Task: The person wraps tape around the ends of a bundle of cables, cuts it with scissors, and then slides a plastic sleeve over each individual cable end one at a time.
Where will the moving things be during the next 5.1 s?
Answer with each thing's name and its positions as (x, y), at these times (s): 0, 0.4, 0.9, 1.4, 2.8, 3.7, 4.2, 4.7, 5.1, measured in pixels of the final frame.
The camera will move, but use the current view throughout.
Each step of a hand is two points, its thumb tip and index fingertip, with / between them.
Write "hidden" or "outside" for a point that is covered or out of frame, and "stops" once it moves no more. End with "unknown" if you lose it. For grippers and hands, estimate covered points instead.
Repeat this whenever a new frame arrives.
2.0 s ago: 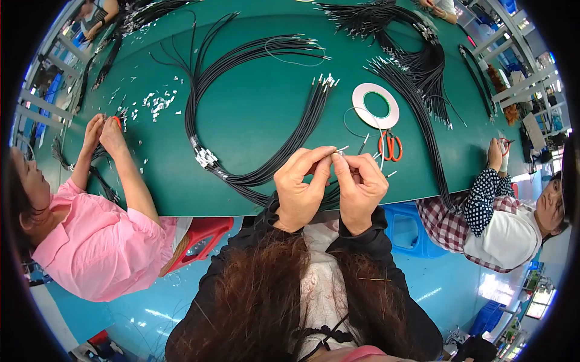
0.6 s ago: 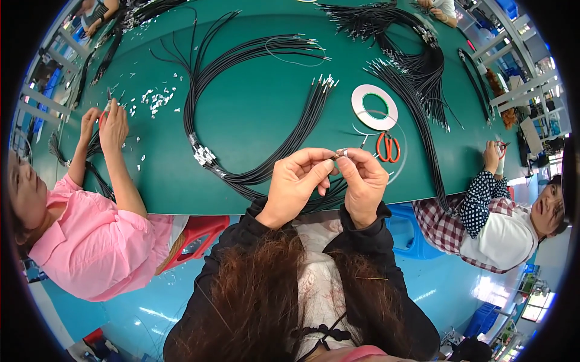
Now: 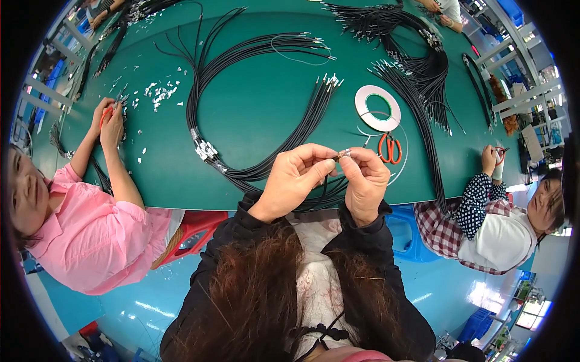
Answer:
black cable bundle with white labels: (208, 153) (208, 158) (207, 158) (201, 159) (209, 172) (208, 160) (207, 159) (209, 155) (211, 150)
short white tape scrap: hidden hidden hidden hidden hidden (331, 218) (333, 217) (334, 216) (337, 206)
long white tape strip: (405, 154) (406, 158) (407, 162) (400, 163) (397, 183) (407, 165) (412, 164) stops
left hand: (331, 163)/(335, 158) (332, 166)/(337, 161) (334, 171)/(338, 165) (334, 174)/(339, 169) (320, 207)/(325, 195) (324, 183)/(328, 177) (324, 180)/(329, 176) (328, 179)/(333, 174) (329, 171)/(333, 168)
right hand: (344, 162)/(345, 153) (344, 163)/(346, 154) (344, 167)/(346, 162) (344, 169)/(345, 162) (335, 200)/(337, 187) (338, 181)/(338, 173) (338, 179)/(339, 174) (340, 176)/(341, 170) (340, 171)/(339, 165)

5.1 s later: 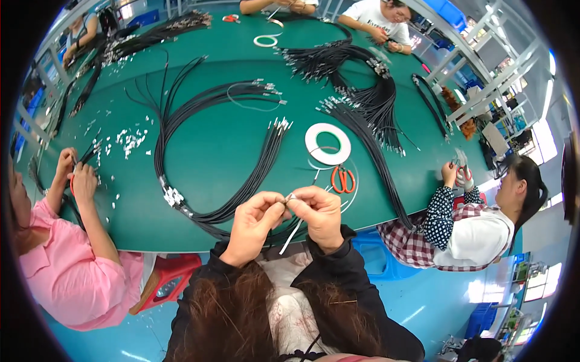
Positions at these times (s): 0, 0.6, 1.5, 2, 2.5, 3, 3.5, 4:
short white tape scrap: (291, 236) (289, 232) (292, 235) (298, 234) (311, 238) (305, 219) (304, 218) hidden
long white tape strip: (356, 186) (344, 175) (344, 175) (345, 179) (341, 178) (344, 166) (334, 169) (339, 167)
left hand: (279, 206)/(282, 203) (276, 201)/(285, 200) (279, 200)/(285, 209) (279, 201)/(288, 208) (288, 203)/(290, 215) (302, 204)/(304, 194) (302, 203)/(306, 197) (309, 203)/(309, 198)
right hand: (289, 205)/(288, 199) (291, 200)/(290, 191) (291, 198)/(287, 192) (290, 197)/(284, 194) (296, 198)/(289, 199) (326, 185)/(319, 177) (316, 188)/(315, 181) (316, 192)/(314, 186)

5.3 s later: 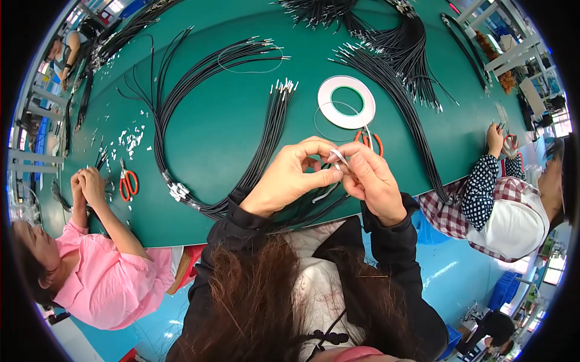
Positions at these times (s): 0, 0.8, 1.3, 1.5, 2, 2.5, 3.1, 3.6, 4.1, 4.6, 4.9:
black cable bundle with white labels: (179, 193) (173, 205) (173, 204) (172, 205) (172, 205) (173, 203) (174, 201) (175, 202) (174, 202) (172, 201) (190, 211)
short white tape scrap: (328, 190) (320, 171) (317, 187) (312, 188) (307, 176) (299, 182) (297, 184) (306, 191) (306, 192) (306, 183) (294, 158)
long white tape strip: (369, 138) (372, 173) (375, 172) (370, 171) (364, 170) (349, 174) (356, 176) (363, 179) (362, 179) (358, 171) (383, 154)
left hand: (336, 170)/(341, 155) (329, 190)/(325, 194) (327, 210)/(322, 212) (327, 211)/(325, 213) (313, 196)/(316, 181) (300, 198)/(305, 192) (305, 211)/(305, 197) (308, 218)/(310, 204) (307, 212)/(308, 205) (307, 190)/(305, 190) (302, 120)/(297, 108)
right hand: (357, 154)/(335, 157) (325, 204)/(330, 173) (318, 217)/(323, 169) (318, 214)/(324, 176) (334, 200)/(332, 202) (335, 208)/(328, 214) (328, 207)/(324, 208) (327, 209)/(326, 212) (332, 207)/(329, 212) (337, 203)/(334, 208) (405, 160)/(396, 160)

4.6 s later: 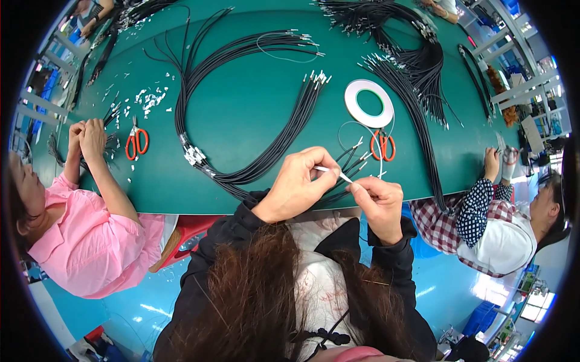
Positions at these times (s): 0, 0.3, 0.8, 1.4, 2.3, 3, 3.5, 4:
black cable bundle with white labels: (195, 157) (211, 170) (211, 170) (211, 170) (211, 170) (211, 170) (211, 170) (190, 172)
thin loop of tape backing: (287, 47) (287, 47) (287, 47) (287, 47) (297, 41) (200, 223) hidden hidden
short white tape scrap: (323, 169) (316, 144) (333, 132) stops
long white tape strip: (381, 158) (402, 149) (411, 136) (403, 115) (416, 131) (409, 128) (402, 124) (401, 124)
left hand: (333, 168)/(329, 169) (337, 105)/(332, 96) (213, 135)/(193, 122) (227, 99)/(225, 85) (248, 57)/(247, 50) (166, 238)/(169, 236) (193, 226)/(194, 225) (201, 174)/(207, 157)
right hand: (357, 187)/(353, 192) (419, 157)/(411, 156) (430, 136)/(424, 135) (411, 129)/(407, 132) (397, 155)/(392, 156) (401, 146)/(395, 146) (404, 143)/(399, 143) (405, 145)/(407, 142)

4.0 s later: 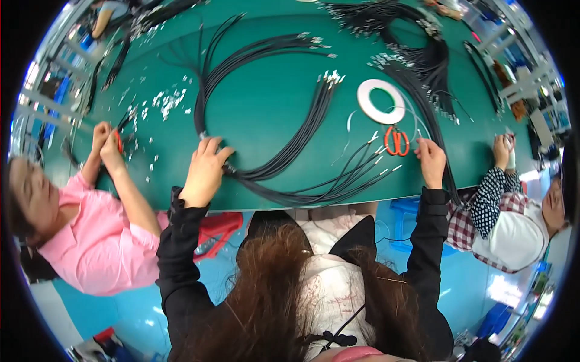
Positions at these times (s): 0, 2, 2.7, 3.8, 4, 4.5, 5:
black cable bundle with white labels: (217, 161) outside outside (231, 2) stops
long white tape strip: (416, 122) hidden (440, 143) stops
left hand: (225, 169)/(232, 152) (282, 62)/(310, 54) outside (518, 89)/(555, 244) (521, 138)/(539, 243) (294, 153)/(299, 146) (265, 184)/(259, 171)
right hand: (421, 143)/(422, 141) outside (381, 153)/(377, 156) (365, 173)/(366, 174) (386, 162)/(386, 162) (462, 81)/(462, 82) (448, 64)/(455, 72)

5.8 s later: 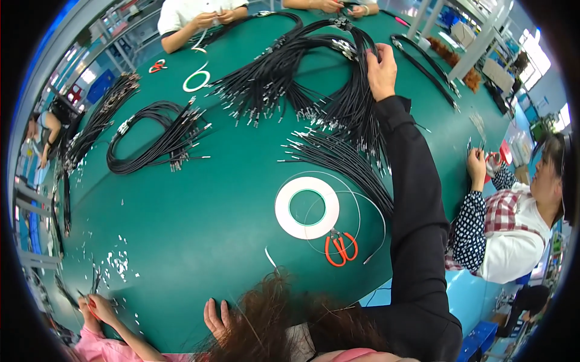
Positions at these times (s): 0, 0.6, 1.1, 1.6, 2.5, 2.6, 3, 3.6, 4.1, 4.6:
black cable bundle with white labels: (343, 24) (191, 168) (200, 274) (165, 293) (183, 319) (180, 314) (178, 315) (170, 315) (168, 321) (169, 320)
left hand: (231, 310)/(221, 301) (135, 170)/(187, 161) (152, 250)/(157, 253) (121, 280)/(126, 283) (232, 335)/(213, 321) outside/(219, 359) unknown
right hand: (370, 52)/(377, 47) (292, 246)/(282, 251) (289, 262)/(269, 258) (280, 245)/(275, 244) (234, 274)/(236, 274) (237, 274)/(239, 273) (232, 283)/(234, 282) (227, 290)/(230, 287) (293, 281)/(294, 276) (331, 248)/(330, 245)

